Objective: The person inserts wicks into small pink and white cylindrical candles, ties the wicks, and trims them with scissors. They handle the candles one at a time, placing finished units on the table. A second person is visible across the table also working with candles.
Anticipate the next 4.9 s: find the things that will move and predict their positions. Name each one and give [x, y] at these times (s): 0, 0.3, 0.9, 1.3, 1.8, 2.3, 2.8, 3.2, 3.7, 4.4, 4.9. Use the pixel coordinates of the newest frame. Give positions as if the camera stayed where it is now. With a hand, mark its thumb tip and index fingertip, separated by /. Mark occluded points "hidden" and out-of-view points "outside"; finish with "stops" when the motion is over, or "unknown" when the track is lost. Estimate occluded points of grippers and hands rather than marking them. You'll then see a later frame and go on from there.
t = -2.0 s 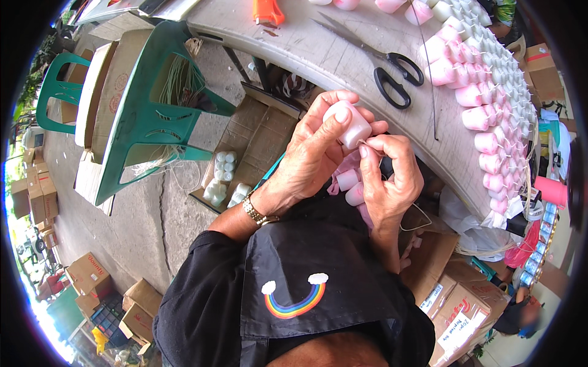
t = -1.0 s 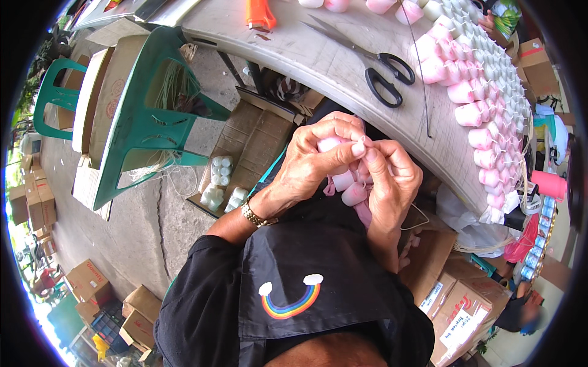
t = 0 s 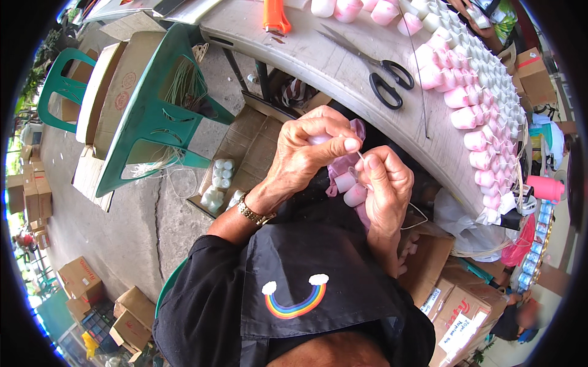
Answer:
pink cylindrical candle: [320, 139] [320, 139] [330, 148] [343, 134] [350, 137] [346, 130] [339, 127] [342, 129] [336, 124] stops
long white wick string: [360, 156] [364, 153] [370, 152] [366, 152] [371, 164] [369, 168] [354, 145] [356, 147] [353, 144] stops
left hand: [353, 146]/[354, 141] [356, 148]/[358, 140] [360, 145]/[368, 139] [331, 117]/[355, 102] [335, 118]/[355, 115] [343, 119]/[347, 105] [335, 117]/[339, 101] [339, 123]/[345, 105] [336, 120]/[336, 99] stops
right hand: [370, 153]/[361, 167] [371, 150]/[369, 146] [370, 150]/[374, 146] [364, 155]/[374, 150] [356, 151]/[365, 148] [357, 147]/[364, 141] [356, 148]/[364, 144] [356, 148]/[364, 144] [356, 150]/[362, 145] [361, 146]/[365, 143] [355, 147]/[360, 141]

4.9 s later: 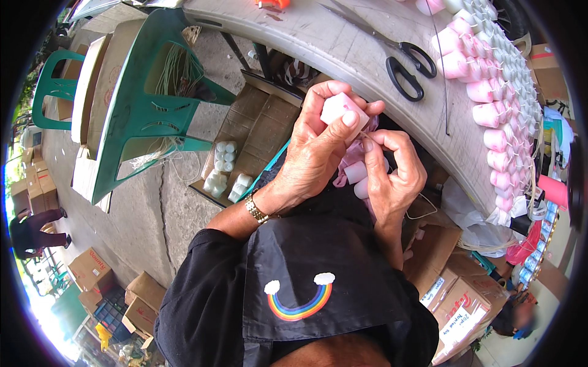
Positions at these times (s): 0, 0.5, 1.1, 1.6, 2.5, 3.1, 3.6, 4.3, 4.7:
pink cylindrical candle: [344, 115] [345, 116] [358, 155] [311, 128] hidden hidden hidden hidden hidden
long white wick string: [364, 134] [366, 135] [388, 124] [357, 98] [336, 137] [330, 133] [328, 135] [328, 134] [337, 103]
black-handled scissors: [390, 44] [390, 44] [390, 44] [385, 55] [364, 158] [350, 127] [346, 126] [343, 131] [399, 98]
left hand: [350, 114]/[350, 87] [350, 118]/[350, 91] [388, 165]/[388, 167] [342, 115]/[349, 123] [323, 98]/[327, 104] [331, 98]/[334, 103] [326, 100]/[332, 100] [324, 98]/[328, 101] [337, 110]/[336, 115]
right hand: [367, 141]/[373, 136] [368, 139]/[373, 137] [397, 135]/[404, 134] [402, 79]/[403, 61] [370, 174]/[378, 156] [356, 143]/[368, 129] [351, 147]/[364, 131] [349, 162]/[364, 141] [395, 142]/[421, 124]

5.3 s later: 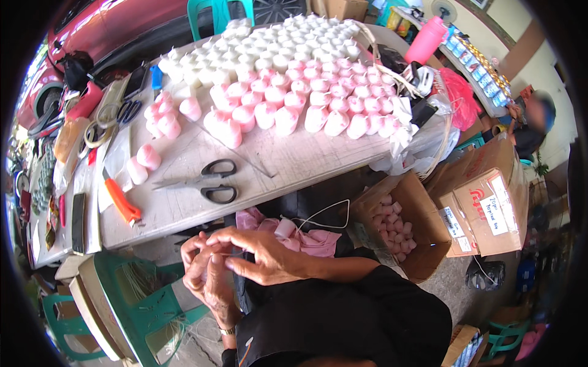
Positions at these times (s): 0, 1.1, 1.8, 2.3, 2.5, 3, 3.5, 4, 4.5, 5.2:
pink cylindrical candle: hidden [227, 240] [224, 243] [223, 242] [218, 243] [219, 240] [222, 255] [220, 249] [213, 247] [206, 249]
long white wick string: [322, 213] [250, 245] [246, 244] [257, 241] [259, 238] [243, 245] [239, 237] [230, 232] [232, 234] [223, 231]
thin metal rod: [235, 151] [235, 151] [235, 151] [235, 151] [235, 151] [235, 151] [235, 151] [232, 140] [251, 253] [250, 255]
left hand: [216, 257]/[216, 246] [207, 235]/[214, 220] [207, 243]/[206, 224] [211, 245]/[204, 225] [210, 249]/[200, 226] [207, 243]/[203, 223] [232, 241]/[233, 236] [203, 235]/[208, 235] [197, 237]/[202, 238] [192, 239]/[198, 235]
right hand: [226, 260]/[210, 241] [248, 244]/[246, 240] [249, 242]/[248, 239] [246, 238]/[246, 236] [247, 237]/[247, 235] [244, 243]/[245, 239] [239, 224]/[242, 224] [284, 169]/[266, 156] [318, 252]/[290, 251] [307, 258]/[280, 255]

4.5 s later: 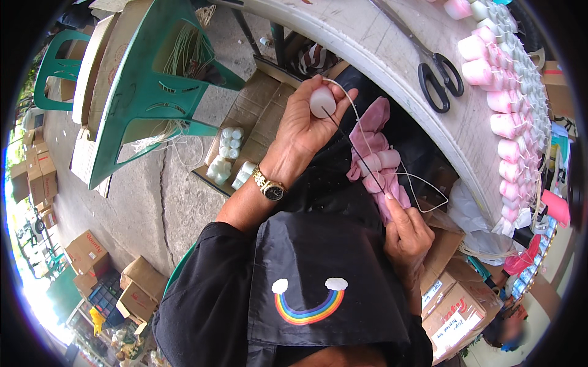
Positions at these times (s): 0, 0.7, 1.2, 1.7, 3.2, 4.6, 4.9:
pink cylindrical candle: [322, 102] [321, 98] [300, 93] [352, 149] [382, 126] [379, 120] [376, 120]
long white wick string: [356, 115] [362, 106] [339, 124] [412, 154] [404, 165] [404, 156] [401, 159]
thin metal rod: [356, 151] [354, 152] [448, 187] [463, 101] stops
left hand: [318, 76]/[322, 83] [323, 73]/[328, 77] [293, 68]/[294, 68] [389, 154]/[392, 144] [365, 96]/[387, 97] [369, 103]/[380, 89] [367, 105]/[379, 89]
right hand: [400, 218]/[391, 194] [388, 213]/[382, 187] [445, 206]/[444, 182] [405, 160]/[412, 132] [389, 146]/[398, 145] [386, 140]/[400, 136] [387, 141]/[395, 138]

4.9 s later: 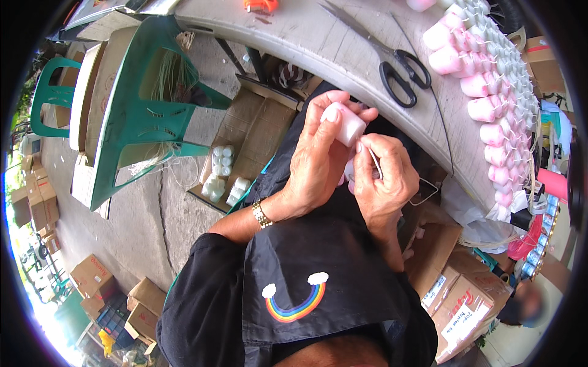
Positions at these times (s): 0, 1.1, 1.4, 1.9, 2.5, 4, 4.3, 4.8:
pink cylindrical candle: [345, 124] [342, 127] [343, 127] [341, 122] [347, 123] [339, 144] [329, 143] [327, 156]
long white wick string: [375, 159] [380, 166] [382, 162] [361, 141] [371, 144] [375, 151] [371, 157] [371, 166]
left hand: [332, 111]/[345, 94] [331, 120]/[342, 96] [332, 114]/[341, 95] [330, 113]/[337, 93] [340, 115]/[347, 95] [373, 152]/[376, 146] [364, 150]/[361, 146] [365, 163]/[355, 152]
right hand: [360, 143]/[366, 139] [360, 148]/[367, 146] [359, 144]/[370, 142] [361, 146]/[368, 140] [363, 140]/[368, 138] [376, 147]/[367, 161] [380, 154]/[370, 168] [381, 166]/[378, 157]

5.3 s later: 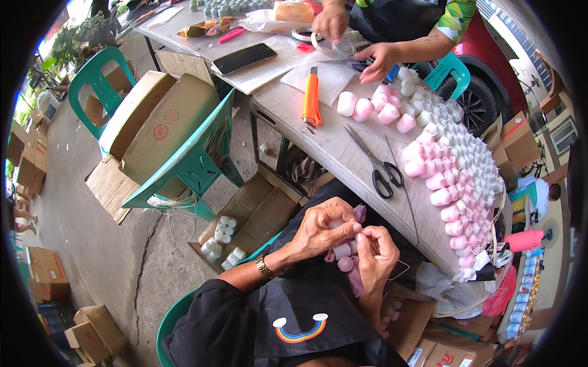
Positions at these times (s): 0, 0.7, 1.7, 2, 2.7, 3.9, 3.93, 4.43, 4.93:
pink cylindrical candle: [336, 225] [342, 226] [357, 213] [360, 214] [357, 212] [354, 234] [354, 233] [334, 215] [329, 210]
long white wick string: [361, 232] [365, 234] [365, 228] [371, 234] [364, 229] [367, 232] [370, 230] [357, 212] [348, 204]
left hand: [359, 227]/[353, 226] [362, 231]/[357, 232] [349, 198]/[365, 196] [353, 202]/[369, 199] [358, 209]/[364, 194] [366, 237]/[371, 242] [366, 235]/[369, 240] [355, 221]/[350, 222] [344, 212]/[343, 211]
right hand: [360, 233]/[363, 233] [363, 235]/[368, 233] [365, 228]/[371, 224] [363, 225]/[369, 224] [361, 225]/[367, 224] [380, 227]/[378, 226] [380, 226]/[378, 226] [384, 198]/[390, 188] [377, 197]/[388, 182]

